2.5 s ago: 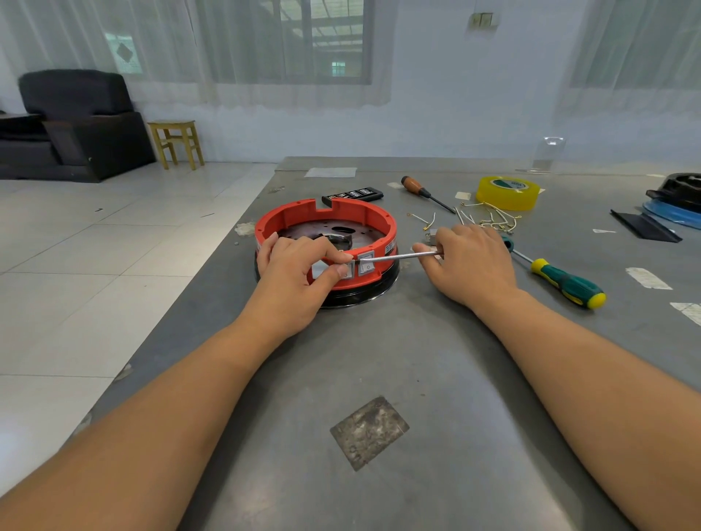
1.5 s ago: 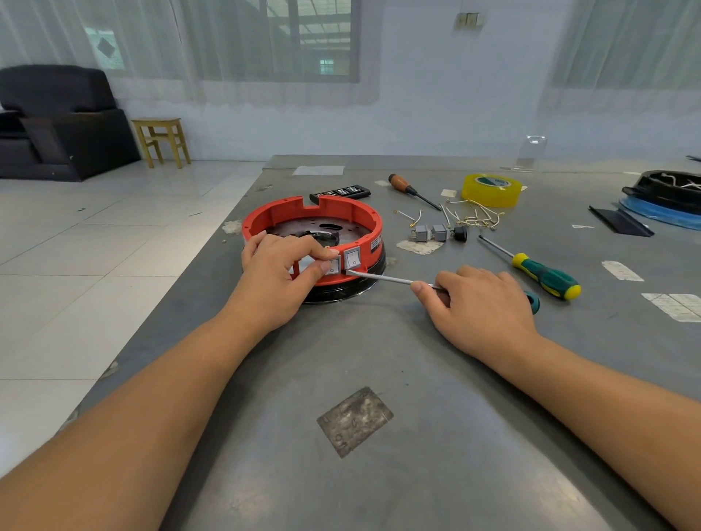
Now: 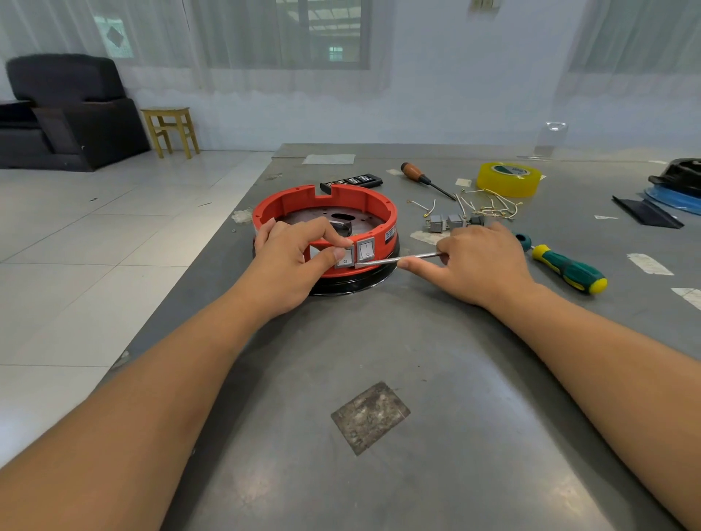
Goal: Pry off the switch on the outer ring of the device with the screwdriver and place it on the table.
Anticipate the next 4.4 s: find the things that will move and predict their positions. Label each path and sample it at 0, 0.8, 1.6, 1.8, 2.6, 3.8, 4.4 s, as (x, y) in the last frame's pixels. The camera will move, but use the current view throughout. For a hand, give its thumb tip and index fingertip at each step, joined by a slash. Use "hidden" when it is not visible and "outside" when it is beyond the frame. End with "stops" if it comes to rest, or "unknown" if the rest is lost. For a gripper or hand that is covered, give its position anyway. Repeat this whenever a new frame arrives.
teal-handled flat screwdriver: (449, 253) (438, 244) (452, 244) (448, 243) (493, 267) (495, 286) (495, 286)
small gray square switch: (344, 256) (346, 258) (346, 260) (346, 260) (348, 259) (362, 249) (372, 250)
left hand: (339, 247)/(348, 243) (337, 244)/(346, 238) (343, 265)/(346, 240) (341, 267)/(344, 242) (346, 270)/(348, 239) (362, 266)/(351, 220) (358, 269)/(357, 238)
right hand: (402, 260)/(457, 272) (401, 253)/(438, 260) (421, 243)/(456, 260) (419, 243)/(451, 257) (485, 255)/(489, 258) (360, 261)/(364, 227) (370, 265)/(375, 242)

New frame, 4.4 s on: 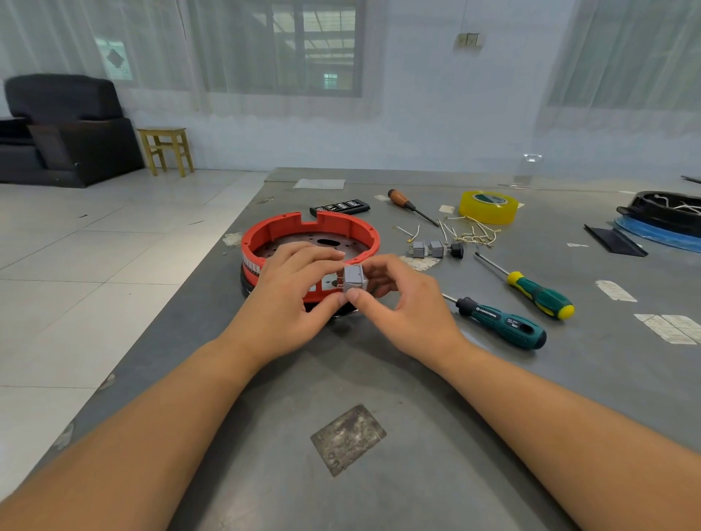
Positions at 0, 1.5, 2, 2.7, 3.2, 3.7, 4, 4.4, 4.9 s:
teal-handled flat screwdriver: (476, 311) (476, 311) (455, 299) (450, 274) (436, 290) (430, 284) (423, 265) (410, 254) (412, 257)
small gray square switch: (354, 277) (400, 248) stops
left hand: (341, 294)/(341, 264) (333, 278)/(326, 263) (336, 273)/(324, 266) (324, 272)/(323, 261) (323, 270)/(322, 257) (321, 265)/(326, 254) (321, 267)/(326, 257) (323, 273)/(329, 261) (323, 278)/(330, 273)
right hand: (352, 291)/(357, 270) (402, 255)/(401, 238) (426, 277)/(443, 284) (443, 273)/(444, 274) (427, 286)/(435, 298) (409, 280)/(426, 290) (387, 267)/(421, 277) (380, 259)/(410, 261) (382, 260)/(412, 267)

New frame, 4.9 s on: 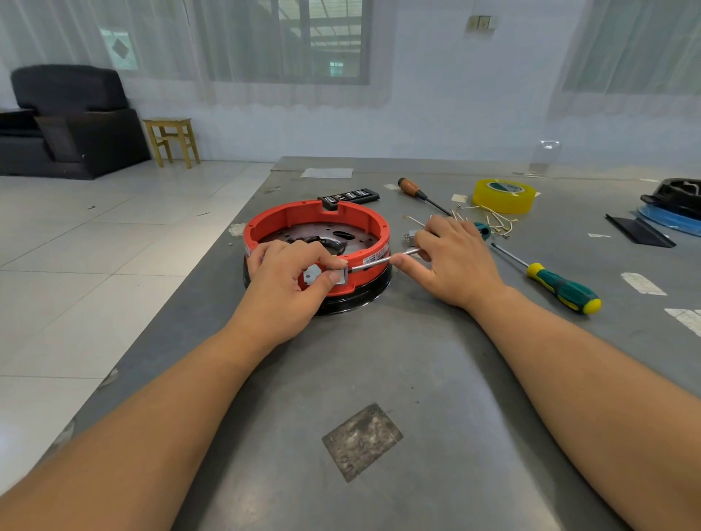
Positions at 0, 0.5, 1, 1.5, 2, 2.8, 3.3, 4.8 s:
teal-handled flat screwdriver: (425, 247) (452, 280) (439, 268) (429, 242) (443, 263) (433, 255) (456, 270) (432, 312)
left hand: (333, 269)/(340, 264) (333, 265)/(342, 262) (333, 264)/(343, 262) (333, 263)/(344, 260) (332, 262)/(343, 258) (333, 264)/(341, 258) (332, 266)/(342, 257) (340, 273)/(328, 252)
right hand: (394, 251)/(426, 259) (407, 278)/(449, 300) (392, 275)/(435, 286) (386, 258)/(426, 252) (392, 270)/(451, 282) (381, 271)/(431, 274) (411, 277)/(456, 290) (338, 290)/(341, 259)

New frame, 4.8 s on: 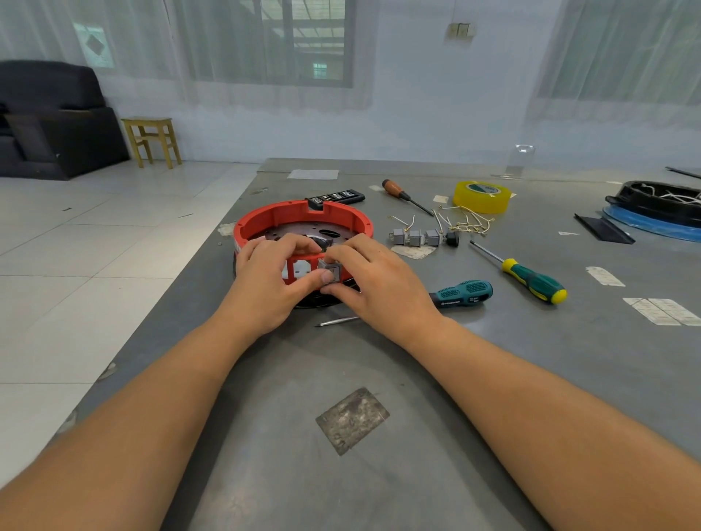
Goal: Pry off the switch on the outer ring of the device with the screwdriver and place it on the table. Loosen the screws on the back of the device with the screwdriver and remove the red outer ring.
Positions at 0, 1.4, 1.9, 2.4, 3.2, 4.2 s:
round black device with red outer ring: (305, 252) (300, 245) (302, 246) (302, 244) (302, 249) (332, 247)
teal-handled flat screwdriver: (416, 303) (416, 303) (416, 303) (422, 303) (445, 303) (557, 278)
small gray square switch: (330, 270) (389, 225) (382, 237) (388, 236) stops
left hand: (330, 268)/(318, 249) (326, 261)/(319, 249) (326, 263)/(318, 252) (327, 263)/(318, 248) (330, 288)/(313, 254) (351, 304)/(335, 266)
right hand: (328, 285)/(330, 255) (384, 231)/(389, 217) (379, 243)/(381, 227) (402, 281)/(406, 277) (440, 304)/(445, 303) (555, 254)/(558, 275)

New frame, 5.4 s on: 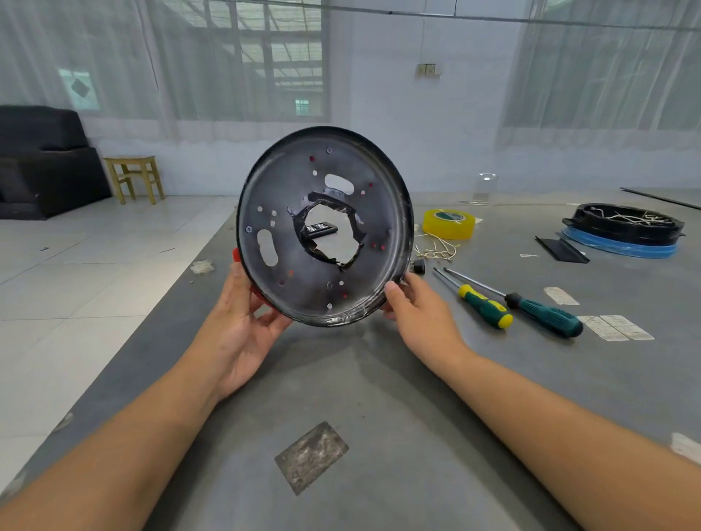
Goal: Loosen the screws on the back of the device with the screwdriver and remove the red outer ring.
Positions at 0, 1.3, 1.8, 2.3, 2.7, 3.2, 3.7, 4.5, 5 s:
round black device with red outer ring: (324, 227) (325, 232) (314, 228) (292, 219) (275, 217) (275, 215) (301, 218) (299, 219) (284, 218)
green and yellow screwdriver: (474, 298) (472, 296) (450, 277) (338, 309) (336, 326) (336, 326) (351, 318) (347, 326) (342, 315)
left hand: (243, 254)/(269, 241) (306, 300)/(290, 273) (301, 296)/(288, 272) (279, 288)/(268, 267) (276, 294)/(269, 276) (277, 293)/(269, 273) (281, 293)/(258, 260) (283, 299)/(259, 257) (279, 297)/(253, 264)
right hand: (387, 286)/(379, 279) (471, 304)/(469, 298) (451, 281)/(452, 257) (334, 304)/(321, 294) (329, 320)/(317, 316) (327, 320)/(316, 317) (343, 310)/(323, 311) (342, 314)/(330, 314) (341, 313)/(325, 287)

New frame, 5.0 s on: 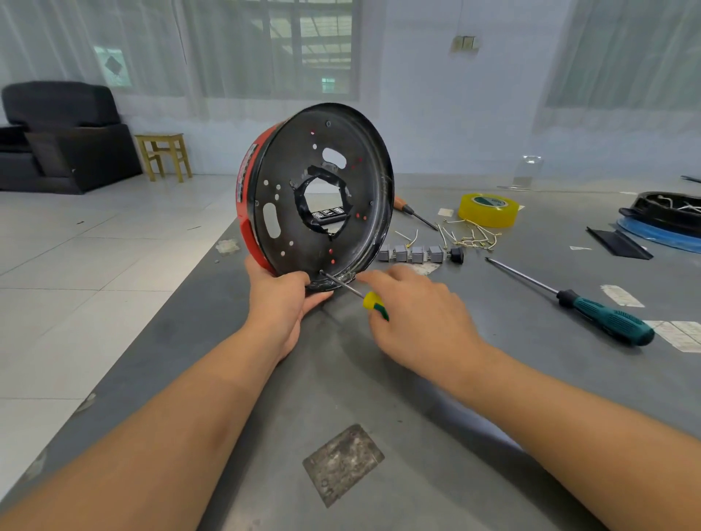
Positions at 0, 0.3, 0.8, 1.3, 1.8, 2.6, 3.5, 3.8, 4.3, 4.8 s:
green and yellow screwdriver: (378, 307) (384, 279) (387, 268) (392, 267) (389, 275) (391, 278) (390, 276) (394, 279) (394, 281) (397, 288)
left hand: (307, 283)/(281, 246) (301, 280)/(276, 254) (300, 283)/(278, 258) (304, 284)/(284, 259) (302, 264)/(280, 259) (297, 263)/(275, 259) stops
right hand: (376, 304)/(358, 274) (390, 275)/(390, 256) (401, 243)/(421, 250) (418, 246)/(420, 228) (411, 278)/(424, 244) (410, 291)/(423, 260) (409, 287)/(419, 255) (415, 278)/(420, 253) (412, 280)/(416, 259) (409, 293)/(412, 278)

